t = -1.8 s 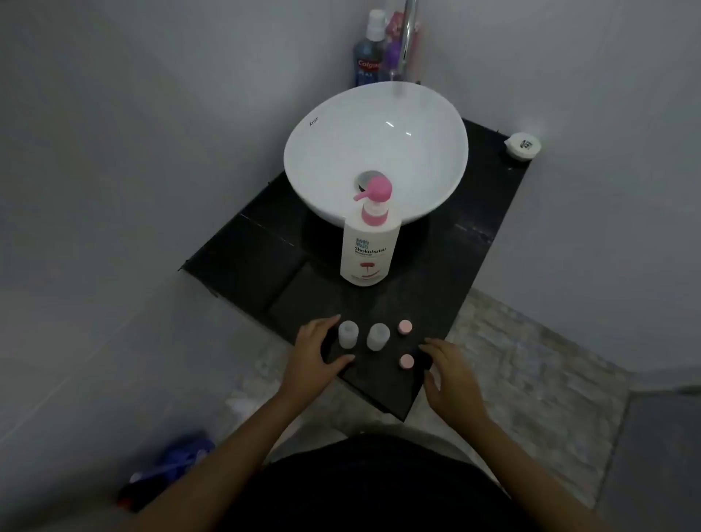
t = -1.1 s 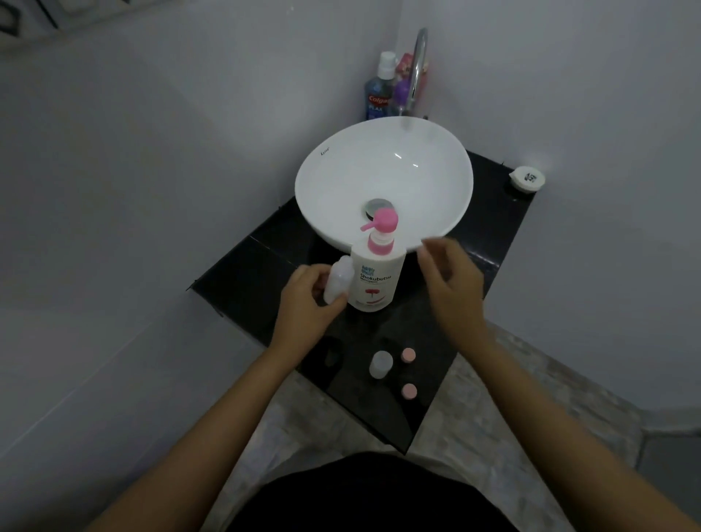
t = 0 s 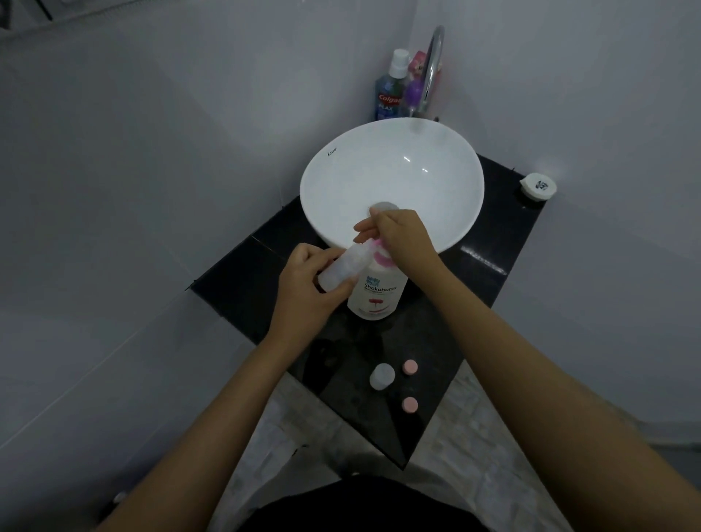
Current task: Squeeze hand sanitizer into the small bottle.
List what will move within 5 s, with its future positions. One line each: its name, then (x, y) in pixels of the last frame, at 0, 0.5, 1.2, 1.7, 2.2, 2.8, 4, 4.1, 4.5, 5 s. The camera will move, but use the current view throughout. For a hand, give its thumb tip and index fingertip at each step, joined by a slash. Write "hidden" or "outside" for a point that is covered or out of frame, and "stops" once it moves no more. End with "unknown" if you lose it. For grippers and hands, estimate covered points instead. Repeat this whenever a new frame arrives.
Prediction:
right hand: (373, 210)/(356, 232) (372, 205)/(358, 229) (373, 211)/(357, 230) (377, 206)/(360, 222) (378, 210)/(358, 225) (373, 214)/(355, 231) (377, 206)/(358, 217) (376, 210)/(356, 219) stops

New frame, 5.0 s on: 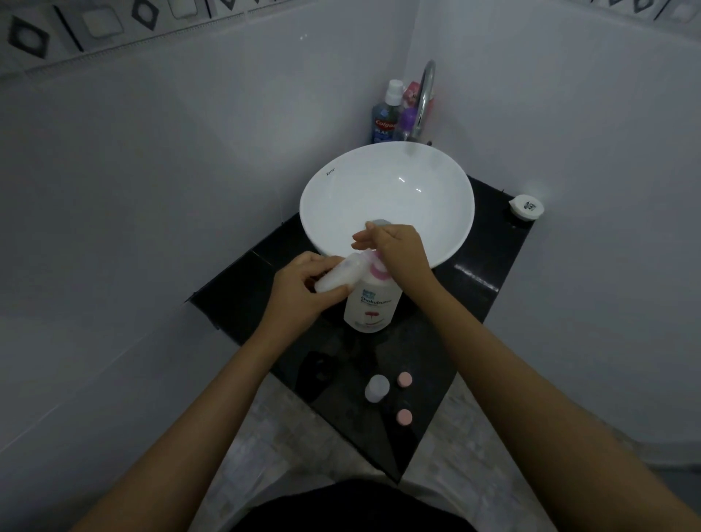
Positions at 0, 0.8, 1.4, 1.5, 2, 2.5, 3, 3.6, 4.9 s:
small translucent bottle: (343, 273) (341, 354) (336, 379) stops
small translucent bottle: (377, 388) (377, 388) (377, 388) (377, 388) (377, 388) (378, 385) (346, 289) (341, 267) (340, 272)
left hand: (350, 285)/(345, 256) (346, 366)/(341, 345) (340, 391)/(340, 373) (340, 392)/(340, 372) (375, 394)/(367, 354) (382, 390)/(380, 368) (354, 296)/(348, 275) (358, 270)/(350, 252) (353, 274)/(350, 253)

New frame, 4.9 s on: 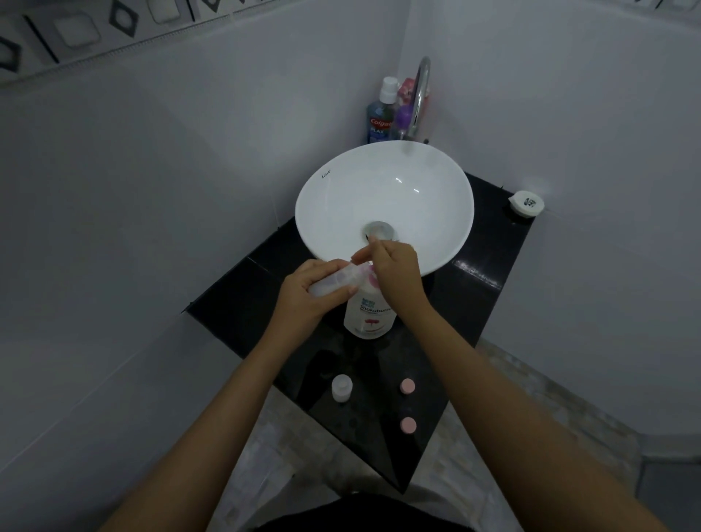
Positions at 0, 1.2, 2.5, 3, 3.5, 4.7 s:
right hand: (374, 238)/(354, 259) (372, 228)/(356, 245) (372, 239)/(356, 251) (373, 240)/(355, 253) (371, 231)/(356, 244) (372, 212)/(360, 224)

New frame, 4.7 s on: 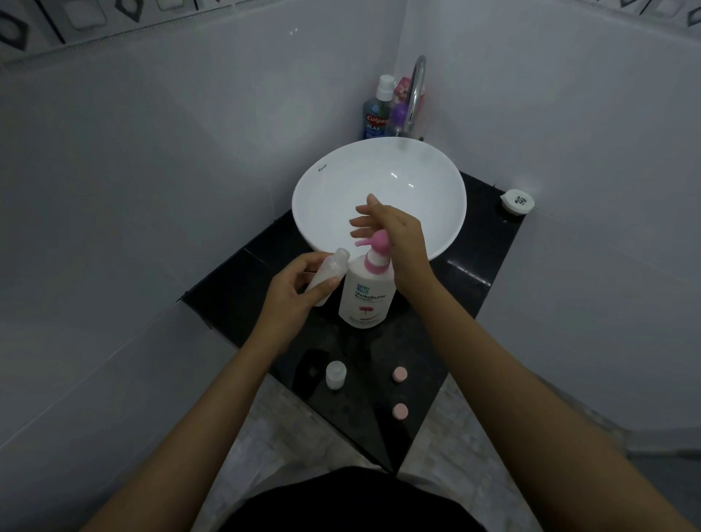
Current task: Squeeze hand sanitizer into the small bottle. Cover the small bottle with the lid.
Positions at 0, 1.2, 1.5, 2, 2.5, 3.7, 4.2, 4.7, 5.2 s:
small translucent bottle: (328, 276) (336, 340) (344, 342) (359, 350) (362, 352) (372, 356) (371, 360) (369, 359) (377, 370)
small pink cap: (400, 374) (390, 359) (394, 329) (394, 345) (400, 349) (413, 351) (410, 353) (406, 350) (395, 356)
left hand: (337, 276)/(337, 254) (344, 343)/(341, 320) (347, 342)/(351, 321) (367, 348)/(373, 328) (371, 349)/(376, 329) (381, 349)/(384, 334) (385, 357)/(385, 338) (379, 353)/(381, 336) (326, 339)/(330, 324)
right hand: (369, 200)/(356, 212) (388, 353)/(392, 351) (395, 329)/(392, 312) (392, 332)/(390, 337) (401, 330)/(399, 340) (405, 351)/(404, 332) (406, 347)/(401, 343) (407, 339)/(398, 337) (391, 353)/(390, 337)

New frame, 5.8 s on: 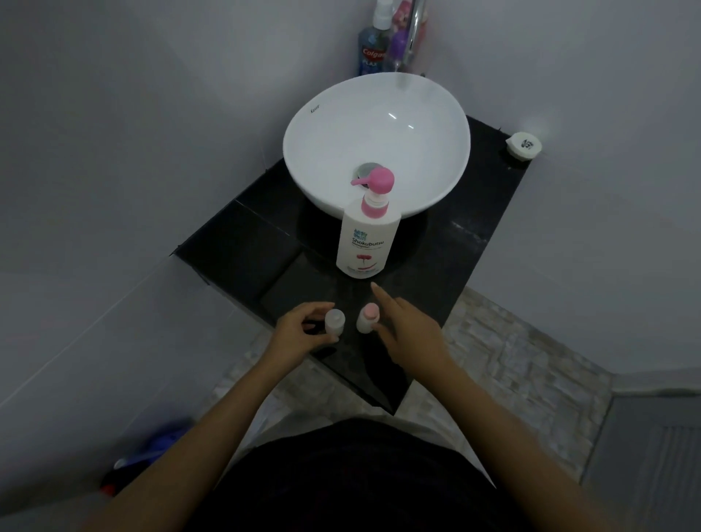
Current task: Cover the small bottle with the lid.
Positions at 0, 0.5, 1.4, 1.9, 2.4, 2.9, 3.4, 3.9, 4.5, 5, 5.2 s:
small translucent bottle: (334, 322) (334, 316) (358, 294) (366, 300) (369, 299) (371, 297) (366, 304) (366, 299) (372, 298) (369, 296) (371, 303)
small pink cap: (400, 356) (400, 356) (404, 272) (409, 291) (414, 291) (417, 289) (410, 300) (408, 287) (411, 276) (407, 273) (405, 280)
left hand: (337, 339)/(333, 305) (337, 328)/(337, 302) (352, 296)/(360, 273) (368, 301)/(380, 282) (372, 296)/(383, 279) (374, 295)/(386, 280) (372, 295)/(386, 283) (373, 296)/(382, 283) (377, 290)/(390, 280) (373, 290)/(383, 276) (378, 301)/(383, 282)
right hand: (373, 321)/(374, 280) (392, 352)/(397, 340) (405, 278)/(400, 255) (407, 284)/(405, 289) (420, 270)/(411, 291) (419, 290)/(413, 273) (413, 287)/(406, 287) (407, 286)/(400, 288) (416, 275)/(401, 272) (415, 270)/(397, 264) (411, 275)/(396, 270)

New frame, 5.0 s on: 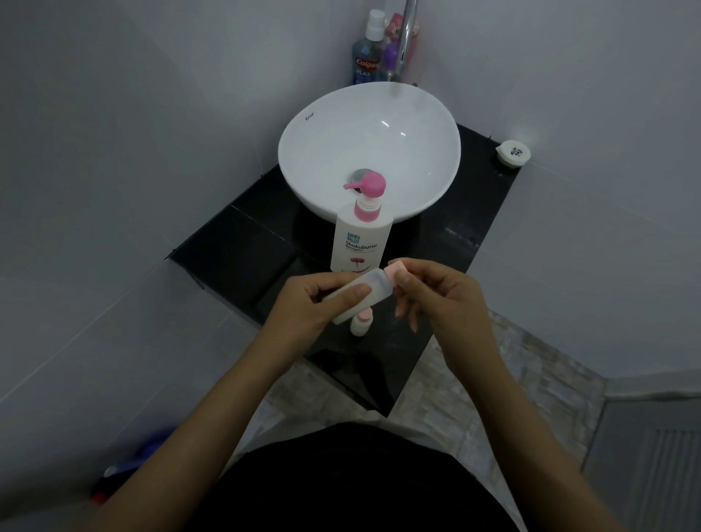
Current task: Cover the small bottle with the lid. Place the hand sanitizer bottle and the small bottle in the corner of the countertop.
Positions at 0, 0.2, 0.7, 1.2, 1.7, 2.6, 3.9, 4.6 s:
white bottle with pink pump: (360, 239) (360, 239) (360, 239) (360, 239) (360, 239) (266, 203) (182, 193) (182, 193)
small translucent bottle: (359, 295) (361, 303) (333, 308) (331, 321) stops
small pink cap: (395, 272) (394, 279) (338, 289) (333, 310) stops
left hand: (363, 289)/(373, 276) (368, 301)/(374, 283) (338, 317)/(338, 290) (335, 330)/(337, 310) (322, 275)/(318, 247) (265, 232)/(253, 207) (277, 299)/(270, 269) (336, 329)/(333, 304)
right hand: (404, 270)/(387, 264) (400, 276)/(386, 271) (394, 284)/(395, 267) (409, 294)/(406, 285) (391, 271)/(401, 246) (289, 228)/(285, 208) (293, 251)/(278, 239) (355, 328)/(352, 311)

